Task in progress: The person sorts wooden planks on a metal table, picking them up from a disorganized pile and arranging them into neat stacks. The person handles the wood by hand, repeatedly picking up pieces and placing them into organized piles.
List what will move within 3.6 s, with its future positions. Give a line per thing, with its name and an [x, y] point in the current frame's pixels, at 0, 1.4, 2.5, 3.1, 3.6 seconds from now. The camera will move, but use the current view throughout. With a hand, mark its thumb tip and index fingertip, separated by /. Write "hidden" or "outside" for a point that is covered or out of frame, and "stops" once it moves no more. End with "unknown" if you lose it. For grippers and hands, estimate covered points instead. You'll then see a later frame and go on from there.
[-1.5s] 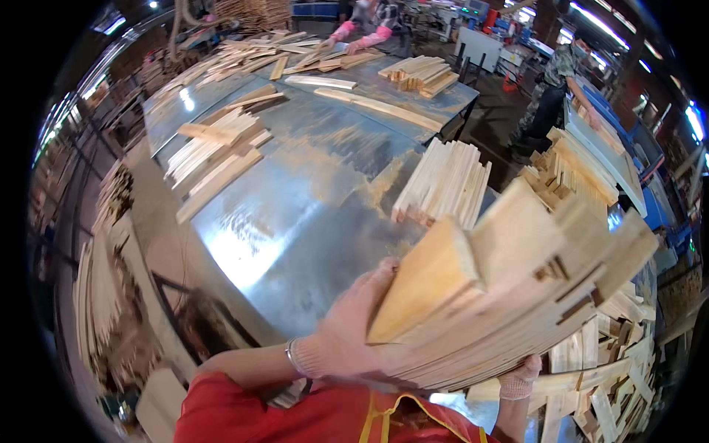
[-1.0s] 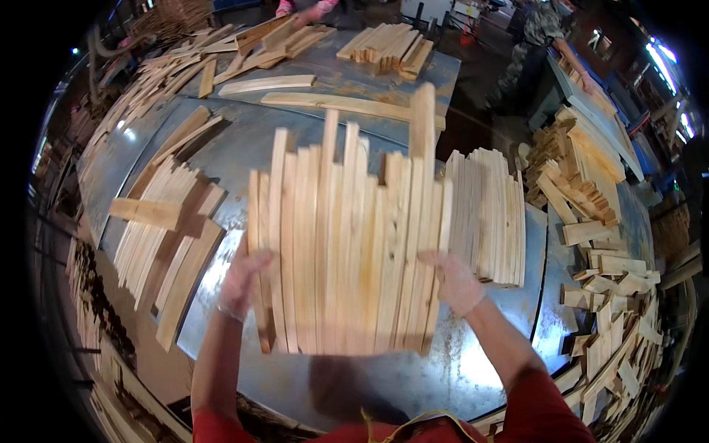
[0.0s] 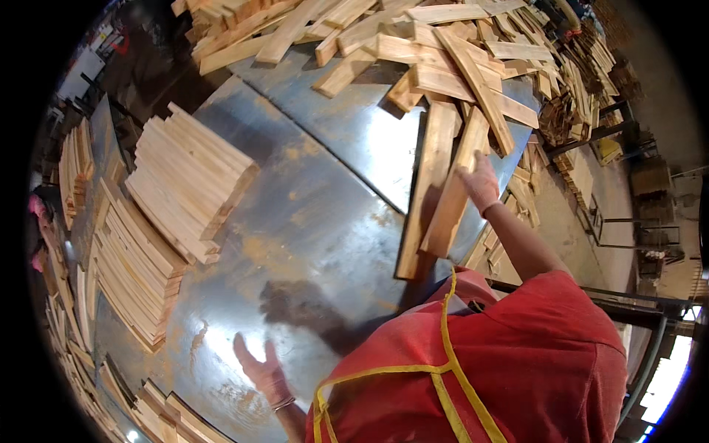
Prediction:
stack of long pale planks: hidden [373, 207] [405, 205] [402, 231] [401, 230]
left hand: [268, 343]/[237, 334] [406, 250]/[371, 242] [429, 205]/[389, 209] [438, 241]/[402, 241] [440, 244]/[404, 244]
right hand: [457, 167]/[476, 152] [428, 261]/[397, 244] [458, 81]/[447, 58] [474, 102]/[465, 80] [454, 78]/[449, 58]

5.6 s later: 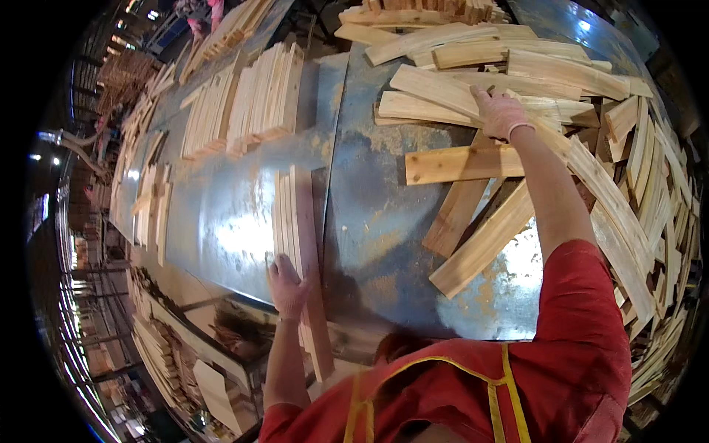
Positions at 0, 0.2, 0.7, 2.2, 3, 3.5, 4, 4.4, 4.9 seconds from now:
stack of long pale planks: [297, 255] [300, 253] [302, 253] [308, 260] [261, 300] [260, 250] [283, 248] [275, 238] [278, 230]
long pale wooden plank: [482, 107] [435, 151] hidden hidden hidden hidden hidden hidden hidden
left hand: [306, 277]/[279, 256] [312, 277]/[284, 258] [326, 279]/[291, 256] [293, 254]/[290, 249] [242, 272]/[240, 257] [239, 253]/[234, 236] [270, 277]/[268, 266] [289, 277]/[278, 266] [328, 223]/[330, 204]
right hand: [485, 128]/[476, 90] [426, 174]/[431, 139] [400, 212]/[403, 188] [306, 267]/[336, 241] [267, 279]/[272, 243] [275, 240]/[280, 206] [300, 200]/[295, 177] [247, 185]/[262, 169] [473, 338]/[496, 317]

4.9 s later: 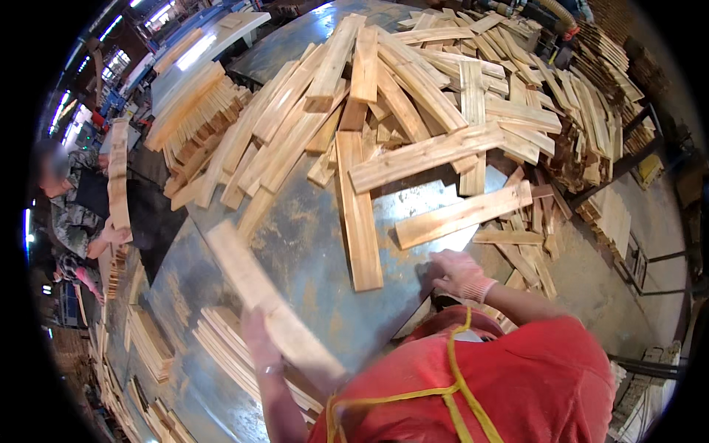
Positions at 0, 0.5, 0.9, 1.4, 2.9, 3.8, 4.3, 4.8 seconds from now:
pale grained plank: [427, 158] [446, 147] [426, 148] [297, 317] [378, 177] [355, 172] hidden hidden
short pale plank: [463, 215] [467, 201] [444, 205] [341, 272] hidden hidden hidden hidden
left hand: [261, 318]/[254, 308] [388, 173]/[373, 134] [379, 226]/[363, 199] [323, 341]/[326, 328] [394, 231]/[390, 227] [394, 265]/[383, 249] [403, 155]/[375, 160] [392, 165]/[357, 152]
right hand: [436, 286]/[432, 257] [475, 222]/[465, 200] [492, 234]/[474, 205] [348, 257]/[343, 259] [421, 140]/[418, 104] [410, 247]/[394, 238] [592, 155]/[592, 151] [580, 141]/[580, 143]

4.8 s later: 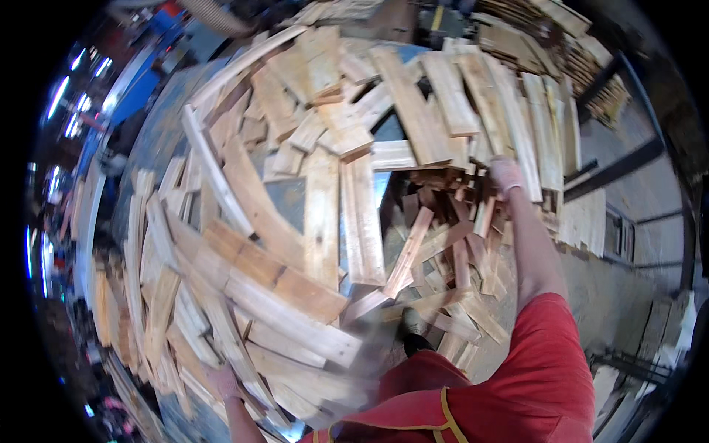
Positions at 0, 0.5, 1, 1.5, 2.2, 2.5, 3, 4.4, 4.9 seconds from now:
pale knotted plank: hidden [246, 391] outside outside hidden hidden hidden hidden hidden
honey-colored plank: hidden hidden hidden [190, 414] [188, 428] outside hidden hidden hidden
whitish grained plank: hidden hidden [253, 391] [253, 391] [253, 391] [253, 391] [262, 373] outside hidden
left hand: [228, 362]/[200, 362] [238, 391]/[247, 380] outside outside outside outside outside outside outside
right hand: [492, 167]/[493, 167] [393, 267]/[391, 227] outside outside [201, 422]/[185, 411] outside [263, 370]/[276, 354] outside [291, 387]/[277, 357]

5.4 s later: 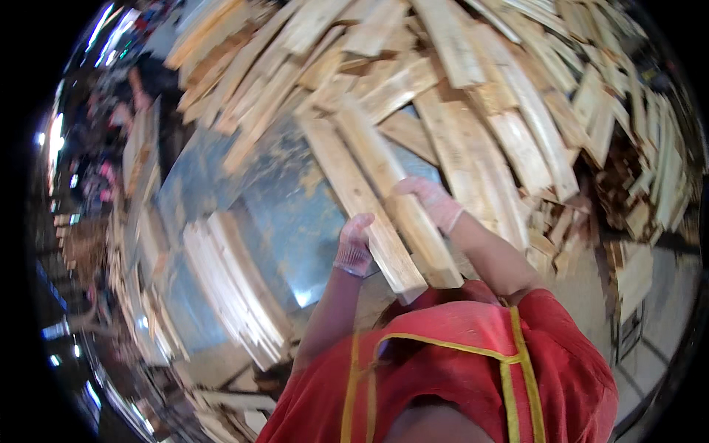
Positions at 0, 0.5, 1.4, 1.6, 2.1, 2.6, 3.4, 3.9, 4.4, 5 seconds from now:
stack of long pale planks: [235, 288] [235, 288] [235, 288] [235, 288] [235, 288] [235, 288] [235, 288] [235, 288] [235, 288] [250, 280]
yellowish wooden plank: [397, 190] [295, 244] hidden hidden hidden hidden hidden hidden hidden hidden
cream knotted plank: hidden hidden [377, 200] [376, 214] [301, 226] [269, 258] hidden hidden hidden hidden
long beige plank: [449, 39] [449, 39] [438, 17] [436, 39] [320, 206] [268, 252] hidden hidden hidden hidden
short tan plank: hidden [405, 107] [405, 107] [405, 107] [405, 107] [405, 107] [405, 107] [408, 98] [307, 241] hidden
left hand: [370, 217]/[380, 212] [315, 268]/[304, 265] [375, 246]/[345, 217] [362, 273]/[351, 239] [315, 254]/[322, 235] [287, 284]/[274, 276] [355, 226]/[353, 211] [315, 225]/[306, 216] [284, 345]/[272, 347] [292, 319]/[295, 313]
right hand: [398, 195]/[390, 190] [447, 197]/[455, 159] [469, 86]/[482, 48] [450, 90]/[457, 64] [367, 285]/[354, 264] [316, 315]/[328, 298] [348, 210]/[338, 176] [417, 81]/[418, 85] [331, 265]/[331, 237] [276, 247]/[289, 223]

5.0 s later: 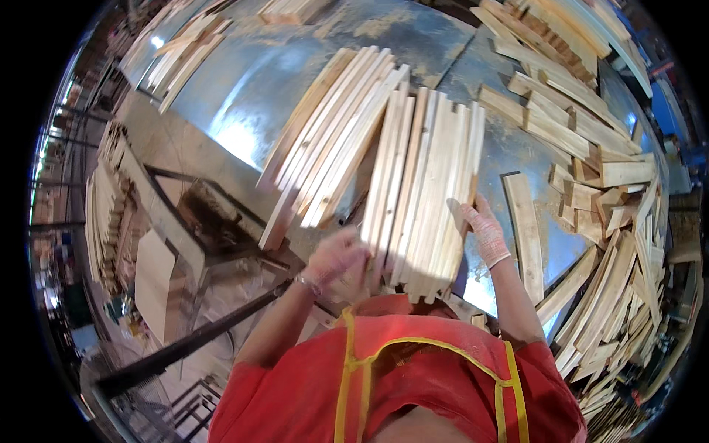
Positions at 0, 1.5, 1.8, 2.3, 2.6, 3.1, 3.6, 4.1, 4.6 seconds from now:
stack of long pale planks: [377, 166] [365, 145] [358, 149] [364, 140] [364, 140] [362, 132] [308, 97] [329, 98] [329, 98]
tan knotted plank: [525, 235] [525, 235] [525, 235] [525, 235] [525, 235] [525, 235] [525, 235] [517, 244] [458, 197]
smooth pale plank: hidden [440, 208] [410, 205] [483, 166] [409, 145] [363, 141] hidden hidden hidden
left hand: [368, 249]/[361, 238] [344, 192]/[354, 177] [321, 222]/[319, 194] [385, 232]/[373, 186] [378, 199]/[359, 175] [284, 138]/[267, 134] [234, 108]/[232, 118] [365, 174]/[367, 145] [472, 234]/[461, 226]
right hand: [462, 203]/[469, 193] [457, 210]/[470, 192] [423, 193]/[445, 187] [486, 151]/[498, 149] [422, 185]/[429, 162] [410, 173]/[439, 174] [320, 140]/[353, 133] [540, 295]/[557, 305] [456, 252]/[477, 228]

